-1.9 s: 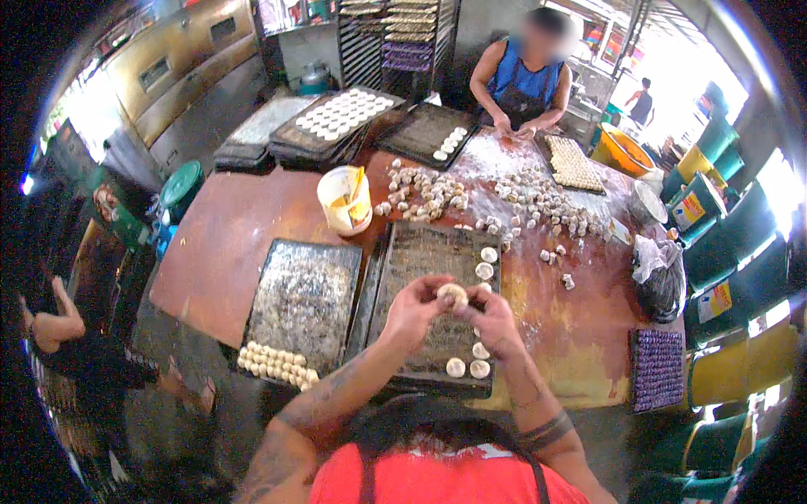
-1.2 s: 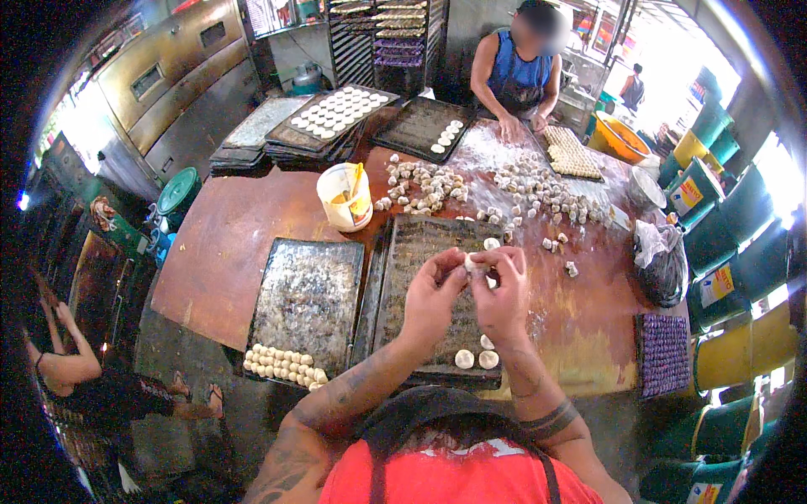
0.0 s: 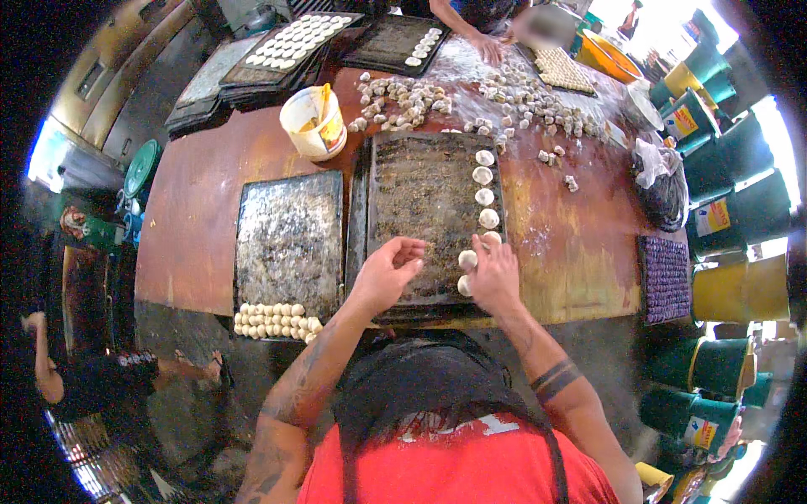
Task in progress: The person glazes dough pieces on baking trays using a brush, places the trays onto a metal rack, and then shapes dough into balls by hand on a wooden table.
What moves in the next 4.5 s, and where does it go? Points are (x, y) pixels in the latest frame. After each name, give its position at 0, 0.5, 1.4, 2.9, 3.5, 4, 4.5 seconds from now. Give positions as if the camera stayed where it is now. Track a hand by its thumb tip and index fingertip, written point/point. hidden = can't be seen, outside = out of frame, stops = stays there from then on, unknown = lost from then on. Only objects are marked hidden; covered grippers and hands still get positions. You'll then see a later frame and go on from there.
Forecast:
handful of floured filling balls: hidden hidden (393, 114) (374, 116) hidden hidden hidden
left hand: (420, 263)/(420, 244) (418, 280)/(414, 269) (422, 236)/(414, 222) (400, 239)/(394, 238) (413, 229)/(408, 222) (368, 286)/(360, 279) (283, 314)/(281, 315)
right hand: (464, 274)/(471, 244) (566, 190)/(572, 184) (489, 154)/(481, 152) (382, 139)/(375, 135) (494, 124)/(493, 118) (516, 162)/(513, 152) (575, 201)/(576, 190)

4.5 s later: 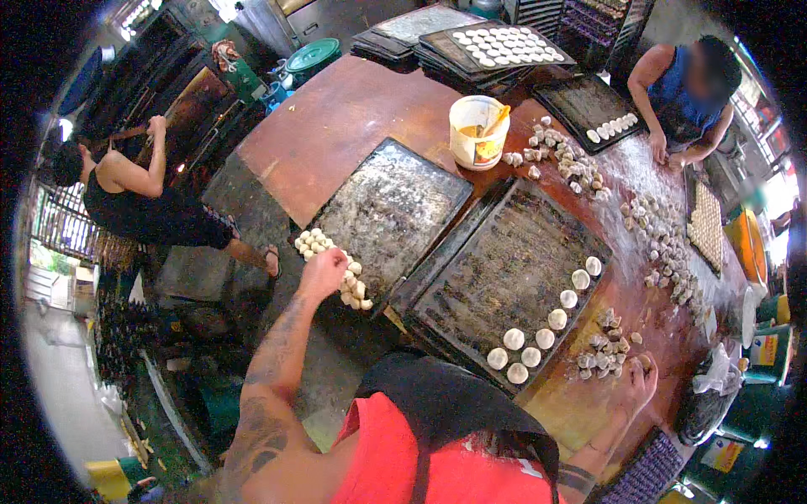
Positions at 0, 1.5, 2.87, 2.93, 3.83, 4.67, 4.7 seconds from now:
round white dough piece: (343, 257) (556, 305) (525, 320) stops
round white dough piece: hidden hidden hidden hidden (508, 281) (552, 288) (551, 290)
left hand: (343, 264)/(341, 262) (539, 302)/(548, 281) (442, 326)/(445, 313) (435, 345)/(438, 335) (512, 280)/(516, 272) (554, 285)/(558, 275) (553, 284)/(557, 278)
right hand: (633, 363)/(642, 355) (561, 305)/(572, 292) (524, 333)/(530, 317) (536, 330)/(541, 314) (517, 299)/(525, 286) (556, 299)/(562, 282) (551, 301)/(557, 285)

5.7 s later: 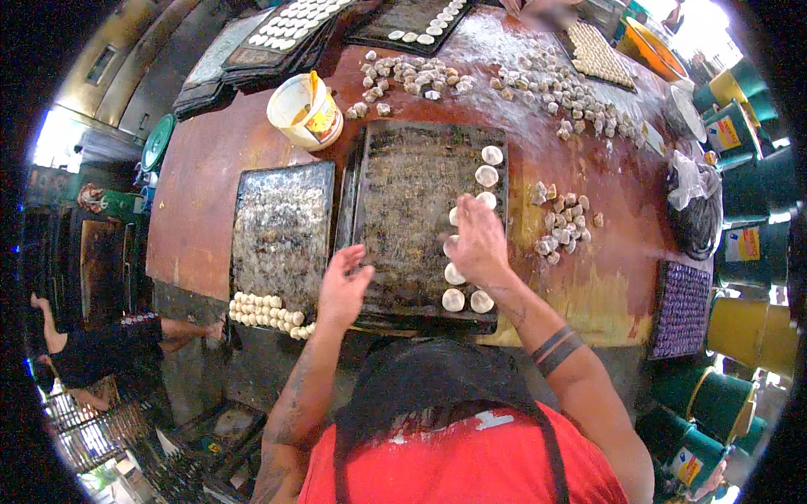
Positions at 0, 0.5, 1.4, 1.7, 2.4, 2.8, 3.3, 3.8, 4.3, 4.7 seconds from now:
round white dough piece: hidden (299, 316) (410, 220) (451, 210) (444, 242) (430, 228) (441, 208) (450, 192) stops
round white dough piece: hidden hidden hidden hidden hidden hidden hidden (311, 329) (356, 260) (435, 244)
left hand: (371, 269)/(361, 248) (311, 322)/(300, 316) (417, 224)/(419, 205) (431, 217)/(439, 201) (440, 234)/(450, 218) (429, 238)/(422, 219) (323, 285)/(313, 266) (307, 330)/(305, 330) (353, 264)/(350, 260) (434, 244)/(433, 233)
right hand: (451, 235)/(462, 209) (553, 243)/(554, 229) (426, 228)/(418, 205) (442, 215)/(442, 204) (425, 244)/(422, 220) (431, 232)/(440, 219) (438, 226)/(450, 187) (512, 174)/(506, 174) (537, 252)/(543, 246) (478, 249)/(483, 242)

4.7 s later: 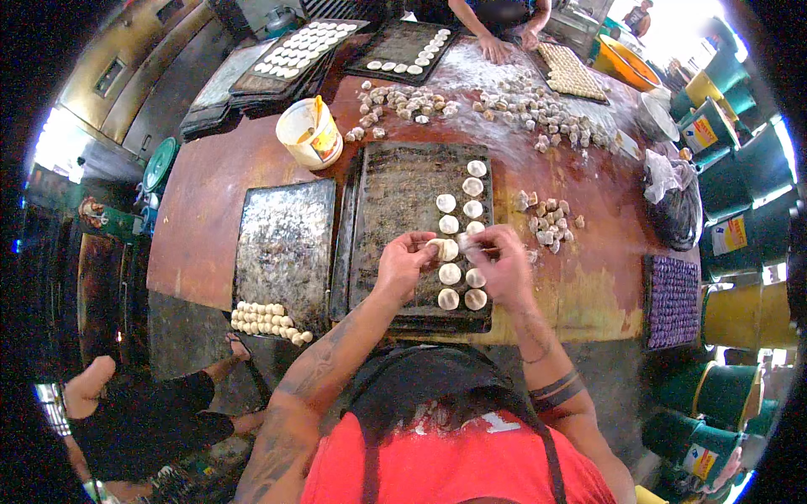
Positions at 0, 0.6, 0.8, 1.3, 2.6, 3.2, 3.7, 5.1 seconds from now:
round white dough piece: (435, 247) (475, 217) (453, 211) (457, 230) (448, 183) stops
round white dough piece: hidden hidden hidden hidden hidden (450, 263) (432, 243) (459, 207)
left hand: (433, 246)/(432, 238) (460, 228)/(460, 213) (451, 221)/(443, 203) (452, 224)/(462, 222) (395, 262)/(395, 253) (456, 269)/(459, 253) (437, 243)/(439, 234) (451, 222)/(450, 216)
right hand: (474, 248)/(477, 241) (467, 233)/(474, 214) (462, 216)/(465, 201) (441, 231)/(449, 214) (554, 220)/(554, 212) (476, 264)/(483, 253) (441, 246)/(439, 235) (444, 232)/(451, 214)

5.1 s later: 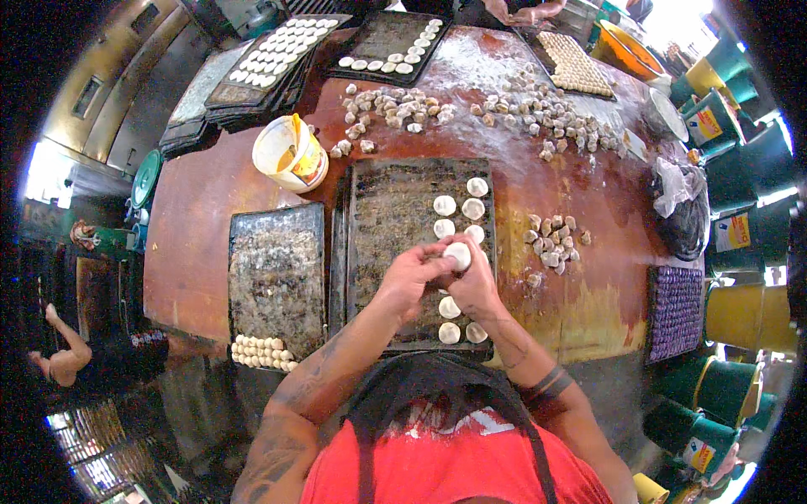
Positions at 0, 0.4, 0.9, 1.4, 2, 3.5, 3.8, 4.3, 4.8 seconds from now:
round white dough piece: (456, 256) (444, 176) (439, 189) stops
round white dough piece: hidden hidden hidden (279, 342) (397, 291) (419, 331) (412, 334) (419, 338) (419, 338)
round white dough piece: hidden hidden hidden hidden hidden hidden hidden (308, 366) (398, 297)
left hand: (447, 258)/(447, 247) (420, 252)/(410, 221) (324, 307)/(323, 295) (290, 346)/(285, 346) (403, 280)/(402, 266) (391, 308)/(382, 280) (383, 327)/(383, 315) (311, 361)/(309, 357) (404, 292)/(405, 279)
right hand: (440, 266)/(447, 247) (451, 188)/(455, 177) (502, 192)/(507, 184) (568, 248)/(561, 250) (419, 290)/(414, 266) (428, 319)/(428, 302) (434, 350)/(418, 333) (529, 278)/(528, 265) (409, 306)/(406, 294)

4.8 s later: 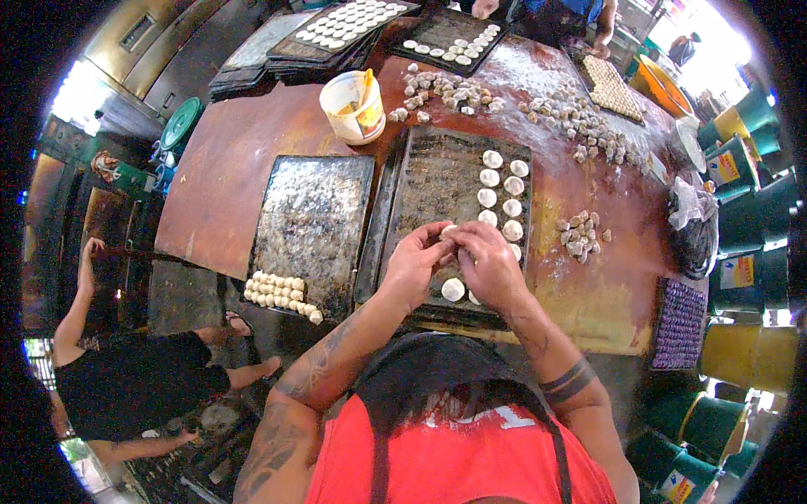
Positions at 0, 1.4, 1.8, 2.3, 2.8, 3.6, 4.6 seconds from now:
round white dough piece: (449, 233) (469, 238) (478, 240) (459, 263) (452, 264) (452, 264) hidden
round white dough piece: hidden hidden hidden (318, 314) (340, 308) (450, 239) (483, 245)
left hand: (448, 237)/(449, 229) (478, 249)/(470, 228) (471, 239)/(474, 228) (427, 270)/(414, 239) (347, 313)/(349, 307) (448, 238)/(447, 226) (480, 245)/(485, 236)
right hand: (454, 248)/(455, 234) (453, 257)/(450, 223) (448, 250)/(459, 227) (460, 267)/(462, 250) (560, 229)/(562, 218) (457, 248)/(460, 226) (459, 254)/(471, 239)

